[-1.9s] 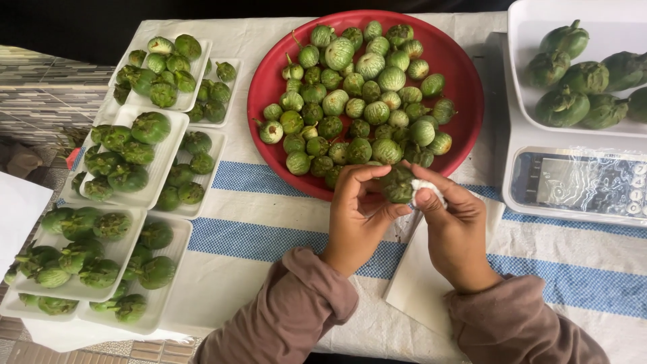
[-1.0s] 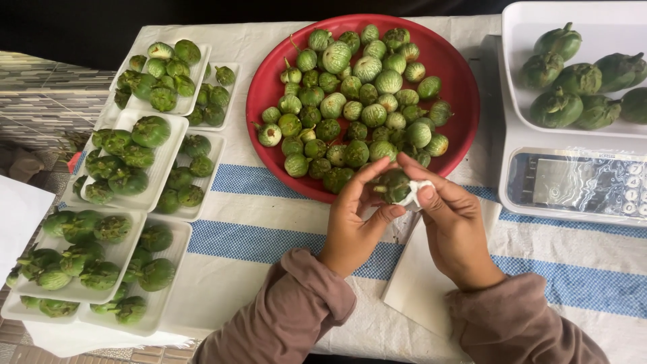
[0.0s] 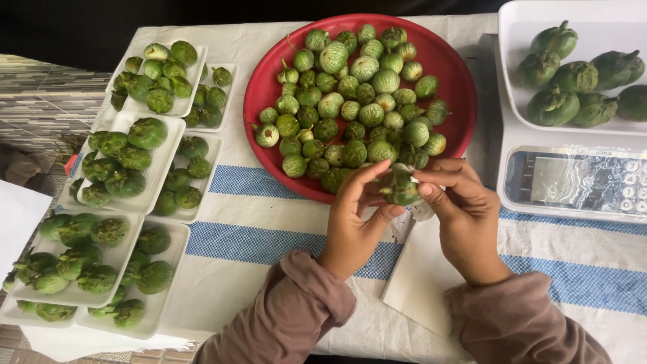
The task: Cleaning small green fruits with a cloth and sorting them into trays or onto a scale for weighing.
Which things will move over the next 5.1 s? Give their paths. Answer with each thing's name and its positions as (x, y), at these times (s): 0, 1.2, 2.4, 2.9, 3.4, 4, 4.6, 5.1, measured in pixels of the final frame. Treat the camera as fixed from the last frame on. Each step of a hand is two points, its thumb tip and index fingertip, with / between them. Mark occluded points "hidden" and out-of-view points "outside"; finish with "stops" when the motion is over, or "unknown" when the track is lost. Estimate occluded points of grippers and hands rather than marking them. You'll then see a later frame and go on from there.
crumpled white tissue: (409, 176) (420, 217) (511, 154) hidden hidden (360, 129) (370, 157) (429, 179)
pale-bottomed green eggplant: (399, 187) (407, 197) (481, 143) hidden hidden hidden hidden hidden
round green eggplant: (336, 180) (336, 180) (336, 180) (336, 180) (336, 180) (336, 180) (342, 159) (384, 183)
left hand: (402, 204)/(384, 159) (402, 210)/(407, 182) (372, 214)/(360, 167) (381, 253)/(392, 237) (400, 283)/(413, 249) (406, 276)/(415, 260) (368, 250)/(372, 219) (354, 178)/(382, 173)
right hand: (421, 183)/(420, 172) (425, 181)/(399, 165) (477, 159)/(502, 127) unknown

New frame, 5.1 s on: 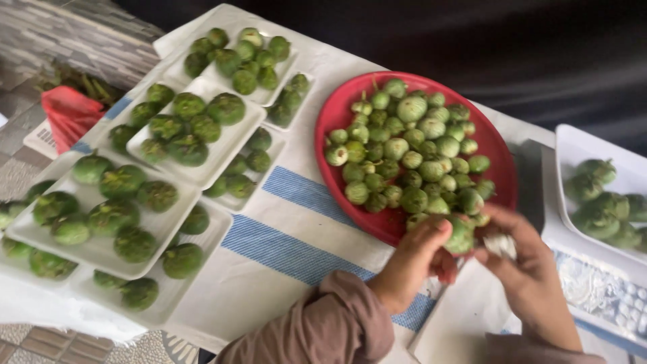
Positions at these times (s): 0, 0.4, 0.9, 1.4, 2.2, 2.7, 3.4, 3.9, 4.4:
crumpled white tissue: (499, 246) (497, 223) (486, 233) (493, 233) (495, 229) (489, 229) (481, 229) stops
round green eggplant: (457, 236) (451, 227) (465, 230) (468, 237) (476, 232) (463, 231) (455, 223) (472, 240) (466, 227)
left hand: (449, 225)/(464, 227) (462, 244)/(456, 206) (473, 251)/(464, 208) (475, 253)/(471, 210) (474, 249)/(477, 211) (458, 236)/(461, 209) (460, 237)/(454, 200) (487, 265)/(478, 210) (474, 249)/(467, 205)
right hand: (478, 253)/(487, 214) (500, 233)/(509, 210) (495, 238)/(492, 225) (500, 238)/(491, 230) (492, 240)/(498, 224) (489, 239)/(485, 225) (477, 242)/(488, 230) (487, 236)/(495, 225) (486, 237)/(492, 226)

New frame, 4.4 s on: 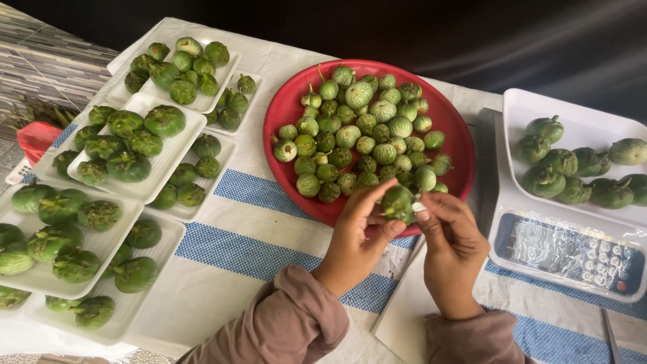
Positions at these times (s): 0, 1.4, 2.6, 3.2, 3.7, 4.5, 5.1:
crumpled white tissue: (418, 206) (413, 202) (406, 202) (408, 199) (416, 200) (416, 200) (425, 240)
round green eggplant: (397, 204) (394, 208) (394, 203) (394, 201) (399, 206) (403, 217) (385, 202)
left hand: (402, 226)/(395, 182) (402, 228)/(393, 190) (400, 225)/(395, 184) (392, 218)/(391, 186) (397, 223)/(386, 187) (417, 234)/(414, 191) (401, 218)/(388, 178)
right hand: (421, 212)/(425, 200) (414, 217)/(411, 212) (411, 218)/(407, 210) (410, 215)/(409, 207) (419, 213)/(421, 203) (425, 203)/(419, 192) (415, 213)/(400, 202)

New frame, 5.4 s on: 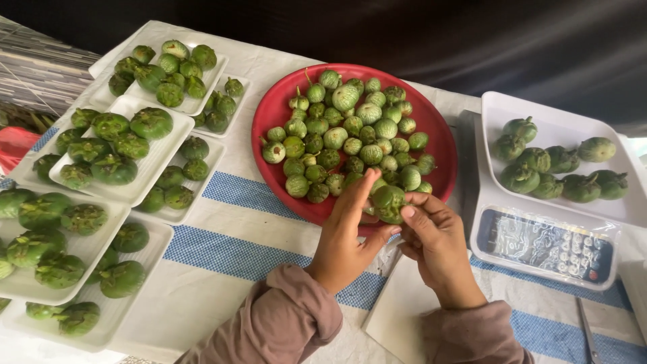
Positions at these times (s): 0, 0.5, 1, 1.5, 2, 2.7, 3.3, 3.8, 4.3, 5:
crumpled white tissue: (419, 234) (427, 229) (437, 224) (403, 223) (416, 223) (377, 272) (367, 266) (372, 261) (398, 231) (412, 220)
round green eggplant: (389, 203) (627, 200) (593, 162) (593, 162) (593, 162) hidden hidden hidden hidden hidden
striped green eggplant: (335, 139) (335, 139) (335, 139) (335, 139) (335, 139) (335, 139) (335, 139) (340, 137) (348, 134) (386, 224)
left hand: (398, 223)/(372, 170) (389, 234)/(399, 213) (404, 243)/(411, 231) (399, 221)/(403, 210) (403, 218)/(389, 184) (292, 147)/(292, 132) (343, 138)/(343, 125) (352, 162)/(347, 136) (370, 143)/(367, 132) (395, 236)/(393, 200)
right hand: (407, 206)/(402, 200) (611, 178)/(585, 190) (437, 240)/(440, 201) (395, 226)/(404, 212) (414, 223)/(421, 215) (370, 267)/(367, 251) (371, 263)/(360, 245) (375, 254)/(371, 238) (402, 231)/(400, 214) (419, 227)/(419, 212)

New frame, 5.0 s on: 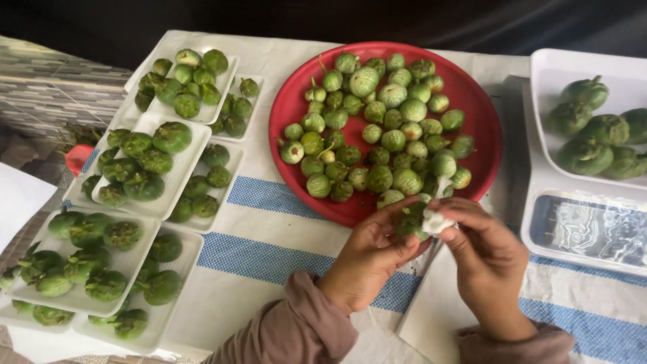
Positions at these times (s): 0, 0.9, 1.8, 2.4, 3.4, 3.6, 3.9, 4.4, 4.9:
crumpled white tissue: (437, 220) (456, 218) (444, 220) (443, 226) (430, 230) (440, 224) (449, 218) (443, 217) (429, 220)
striped green eggplant: (412, 220) (428, 225) (414, 210) (417, 222) (415, 216) (418, 216) (424, 221) (423, 224) (409, 220)
left hand: (418, 239)/(416, 195) (441, 253)/(427, 194) (413, 225)/(409, 189) (433, 243)/(418, 200) (429, 244)/(413, 189) (429, 241)/(417, 188) (434, 247)/(427, 192) (430, 249)/(428, 198) (427, 244)/(411, 198)
right hand: (445, 229)/(445, 211) (465, 217)/(456, 207) (441, 226)/(444, 211) (443, 226)/(443, 214) (434, 231)/(437, 219) (444, 224)/(442, 213) (452, 217)/(449, 206) (447, 217)/(447, 203) (430, 223)/(428, 213)

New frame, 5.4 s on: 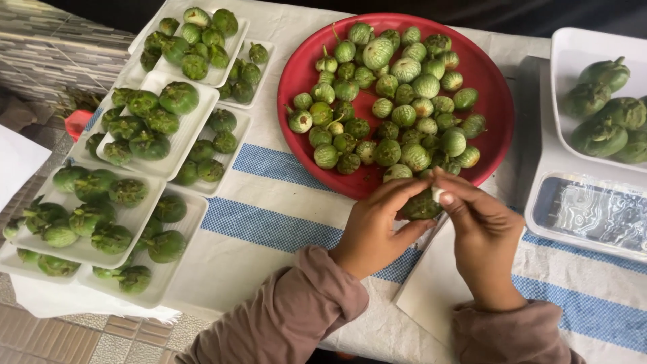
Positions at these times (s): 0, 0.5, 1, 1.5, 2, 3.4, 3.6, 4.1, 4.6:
crumpled white tissue: (439, 194) (440, 189) (440, 188) (446, 190) (431, 196) (449, 182) (449, 183) (460, 181) (439, 189)
striped green eggplant: (420, 203) (415, 187) (418, 194) (422, 197) (413, 184) (428, 195) (429, 196) (436, 185) (424, 191)
left hand: (432, 216)/(431, 176) (415, 199)/(413, 164) (416, 205)/(422, 174) (417, 207)/(425, 177) (429, 215)/(409, 158) (431, 215)/(428, 172) (429, 212)/(432, 174) (433, 208)/(422, 166) (439, 213)/(429, 171)
right hand: (442, 191)/(439, 181) (443, 199)/(448, 186) (443, 193)/(444, 179) (451, 196)/(451, 178) (434, 200)/(440, 189) (459, 187)/(454, 176) (459, 189)/(453, 177) (467, 187)/(466, 176) (445, 193)/(441, 179)

